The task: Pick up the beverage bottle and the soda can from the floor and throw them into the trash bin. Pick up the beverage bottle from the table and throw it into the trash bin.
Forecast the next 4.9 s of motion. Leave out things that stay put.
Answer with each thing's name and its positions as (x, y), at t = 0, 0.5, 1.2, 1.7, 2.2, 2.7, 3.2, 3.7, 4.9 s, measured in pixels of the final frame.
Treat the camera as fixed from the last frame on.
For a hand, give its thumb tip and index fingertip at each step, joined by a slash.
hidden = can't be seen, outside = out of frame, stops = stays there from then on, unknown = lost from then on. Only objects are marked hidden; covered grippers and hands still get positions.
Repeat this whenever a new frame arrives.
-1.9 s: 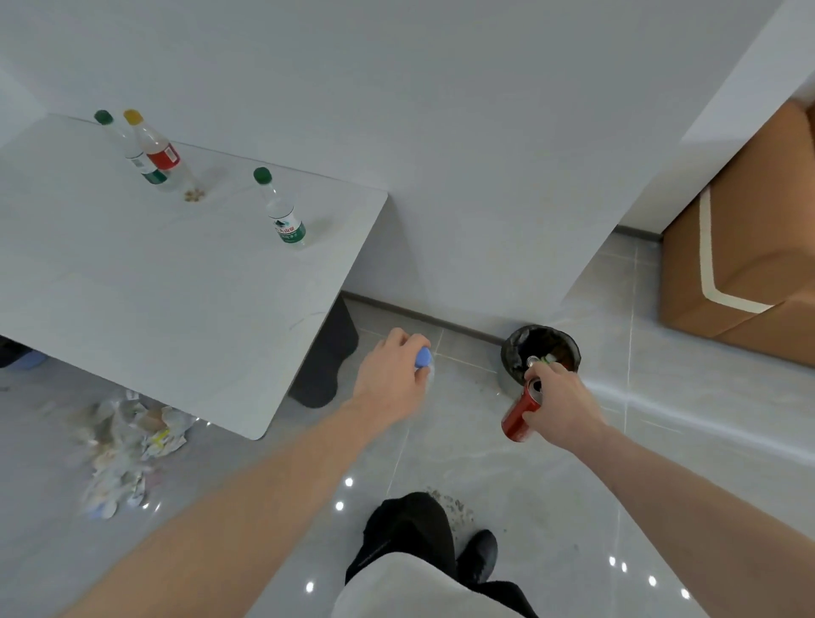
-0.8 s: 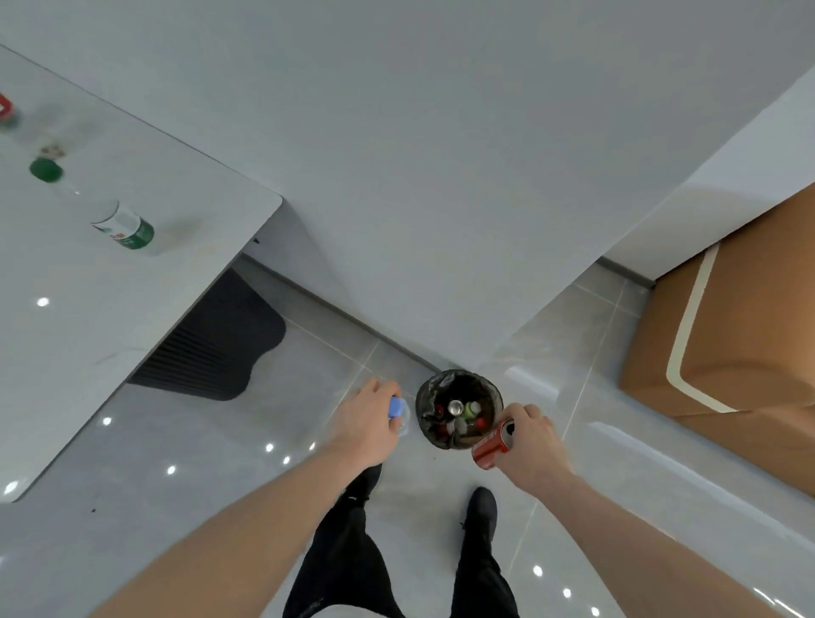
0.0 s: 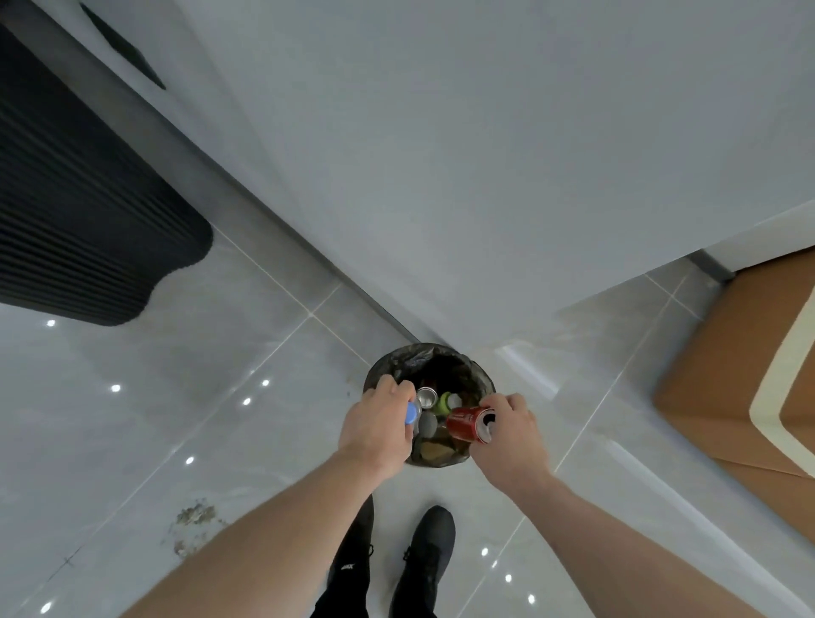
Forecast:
red soda can: (470, 424) (430, 386) stops
left hand: (412, 419)/(412, 397) (382, 451)/(392, 418) outside unknown
right hand: (482, 441)/(482, 403) (464, 458)/(467, 410) outside unknown

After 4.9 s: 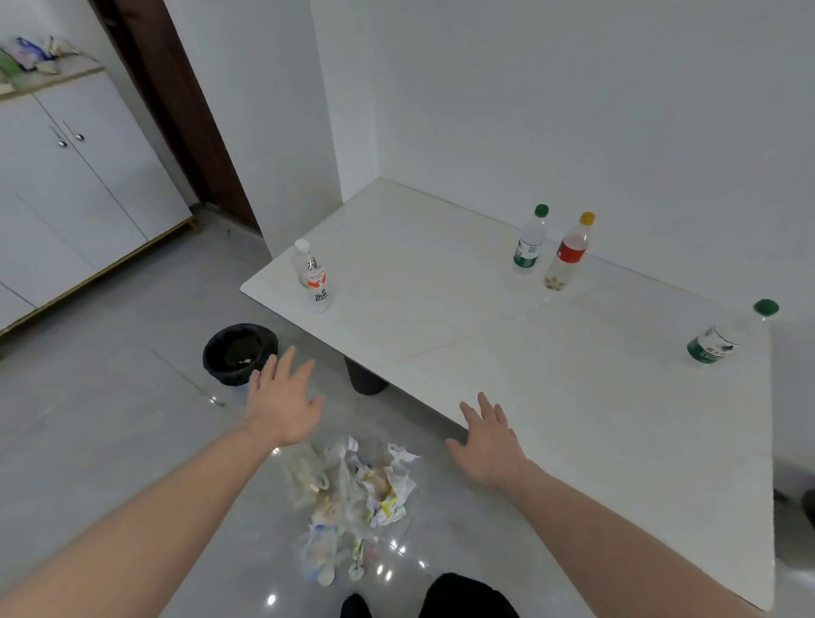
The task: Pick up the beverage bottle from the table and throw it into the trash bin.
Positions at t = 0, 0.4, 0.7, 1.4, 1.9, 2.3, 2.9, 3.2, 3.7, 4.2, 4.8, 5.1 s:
clear bottle with white cap: (313, 275) (313, 275) (319, 279) (364, 332) (501, 343) (583, 340) (607, 303) (615, 322) (647, 399) (714, 493) outside outside
green-capped water bottle: (726, 336) (726, 336) (726, 336) (726, 336) (726, 336) (726, 336) (726, 336) (718, 346) (697, 412) (775, 519) outside outside
left hand: (319, 393)/(308, 356) (311, 287)/(302, 254) (316, 263)/(310, 236) (368, 301)/(371, 292) (509, 318)/(517, 309) (601, 308)/(611, 298) (628, 280)/(634, 269) (639, 298)/(644, 286) (676, 378)/(683, 366) (755, 478)/(768, 464) outside outside
right hand: (452, 438)/(465, 401) (461, 384)/(480, 353) (465, 355)/(485, 331) (492, 404)/(516, 374) (623, 411)/(646, 378) (736, 379)/(756, 344) (744, 322)/(759, 292) (751, 330)/(740, 322) (751, 401)/(740, 389) outside outside outside

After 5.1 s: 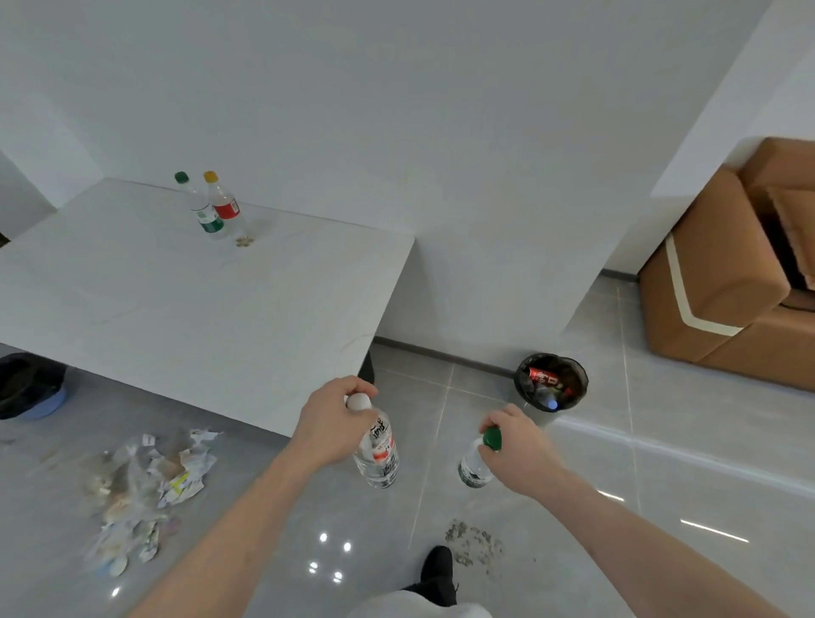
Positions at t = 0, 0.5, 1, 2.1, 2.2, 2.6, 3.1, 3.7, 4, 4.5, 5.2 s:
clear bottle with white cap: (374, 445) (469, 393) (561, 387) (561, 357) (561, 360) (560, 377) (568, 390) (560, 400) (560, 400) (560, 400) hidden
green-capped water bottle: (480, 459) (574, 411) (660, 368) (599, 341) (593, 345) (582, 358) (581, 360) (577, 367) (577, 367) hidden hidden
left hand: (372, 413)/(376, 396) (486, 370)/(485, 365) (591, 361)/(586, 355) (575, 339)/(573, 335) (575, 344)/(573, 339) (574, 363)/(572, 359) (580, 384)/(580, 378) (574, 396)/(564, 391) (580, 375)/(565, 368) (583, 378)/(548, 363) (463, 427)/(424, 401)
right hand: (482, 442)/(481, 432) (587, 401)/(584, 389) (683, 358)/(671, 354) (616, 337)/(606, 336) (609, 342)/(599, 341) (593, 361)/(585, 359) (604, 374)/(589, 371) (602, 374)/(587, 371) (615, 352)/(595, 349) (624, 332)/(593, 321) (520, 375)/(494, 354)

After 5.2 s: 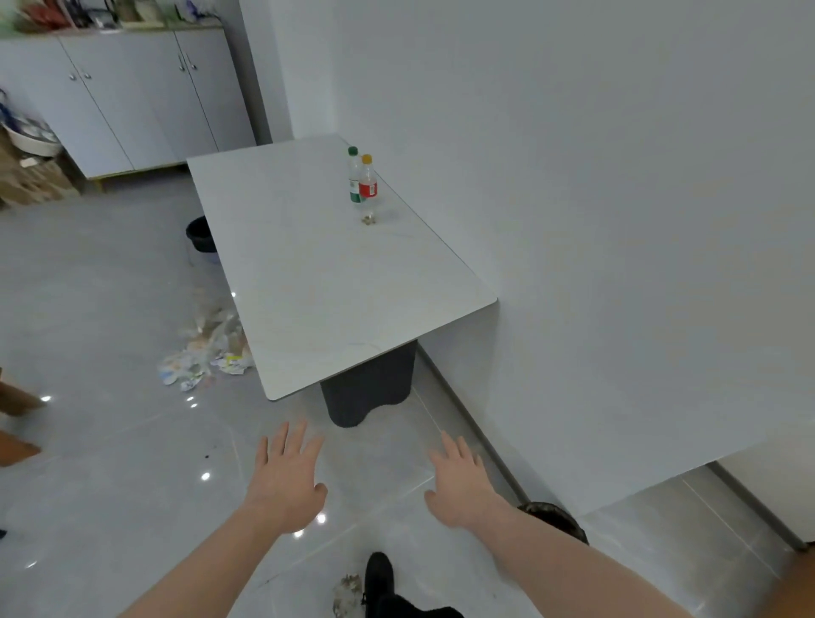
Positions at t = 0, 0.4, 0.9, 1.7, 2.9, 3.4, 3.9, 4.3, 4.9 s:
green-capped water bottle: (355, 178) (355, 178) (355, 178) (355, 178) (355, 178) (355, 178) (355, 178) (356, 178) (317, 188)
yellow-capped bottle with red label: (368, 190) (368, 190) (368, 190) (368, 190) (368, 190) (368, 190) (368, 190) (361, 191) (335, 199)
left hand: (322, 474)/(319, 425) (231, 381)/(227, 343) (154, 310)/(157, 277) (131, 226)/(147, 209) (251, 164)/(269, 151) (291, 150)/(309, 138) (326, 149)/(345, 140) (333, 155)/(346, 152) (299, 160)/(307, 158)
right hand: (432, 486)/(434, 448) (338, 394)/(336, 359) (261, 321)/(270, 295) (228, 260)/(247, 242) (288, 197)/(313, 186) (324, 176)/(348, 164) (343, 161)/(363, 147) (347, 164)/(357, 163) (325, 166)/(327, 164)

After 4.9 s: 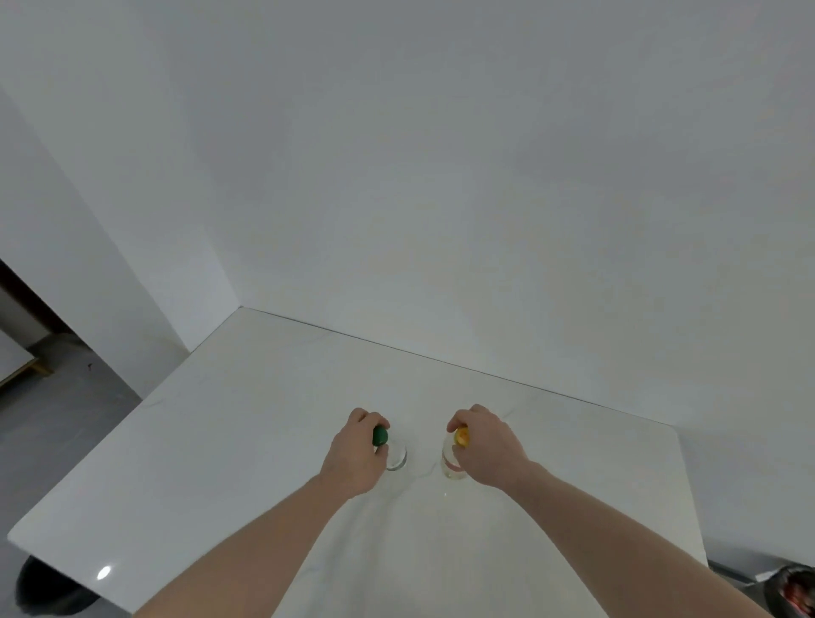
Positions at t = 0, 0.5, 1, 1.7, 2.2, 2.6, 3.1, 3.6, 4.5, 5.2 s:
green-capped water bottle: (390, 449) (335, 534) outside outside outside outside outside outside outside outside
yellow-capped bottle with red label: (455, 456) (419, 545) outside outside outside outside outside outside outside outside
left hand: (379, 446)/(386, 430) (323, 543)/(328, 516) outside outside outside outside outside outside outside outside
right hand: (463, 441)/(450, 430) (423, 534)/(418, 513) outside outside outside outside outside outside outside outside

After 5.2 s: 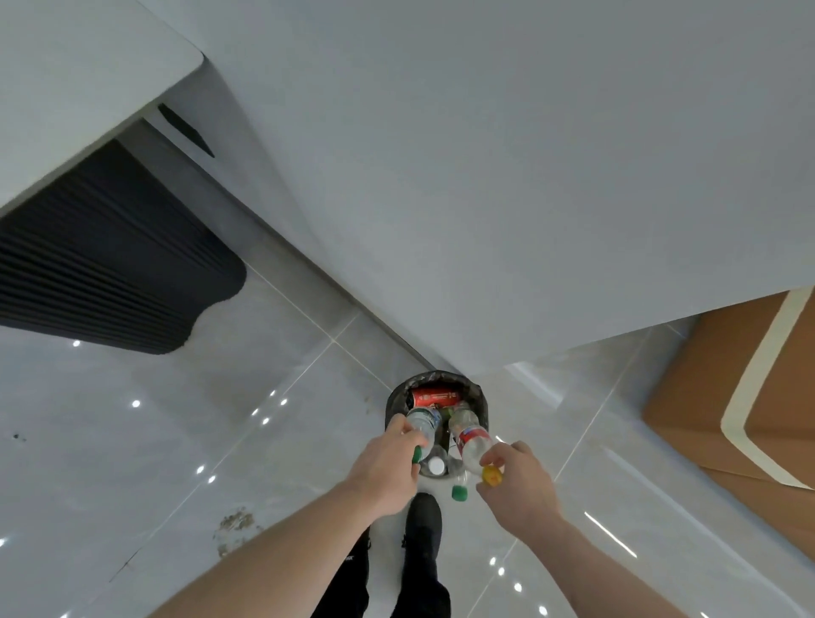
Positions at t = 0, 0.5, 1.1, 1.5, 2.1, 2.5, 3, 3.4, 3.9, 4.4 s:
yellow-capped bottle with red label: (474, 442) (463, 435) (476, 442) (502, 443) (511, 401) (511, 401) (537, 376) (515, 415) (488, 484) (454, 420)
left hand: (416, 461)/(423, 441) (415, 481)/(431, 455) (400, 500)/(421, 460) (374, 500)/(386, 458) (392, 443)/(401, 416) (418, 412)/(423, 389) (373, 376)/(377, 366) (368, 407)/(374, 393) (354, 466)/(358, 439) (338, 463)/(345, 437)
right hand: (486, 481)/(481, 463) (468, 478)/(463, 457) (488, 501)/(482, 466) (509, 497)/(526, 449) (503, 447)/(506, 421) (541, 434)/(562, 406) (540, 391)/(550, 376) (513, 429)/(508, 427) (504, 515)/(501, 521) (485, 461)/(474, 461)

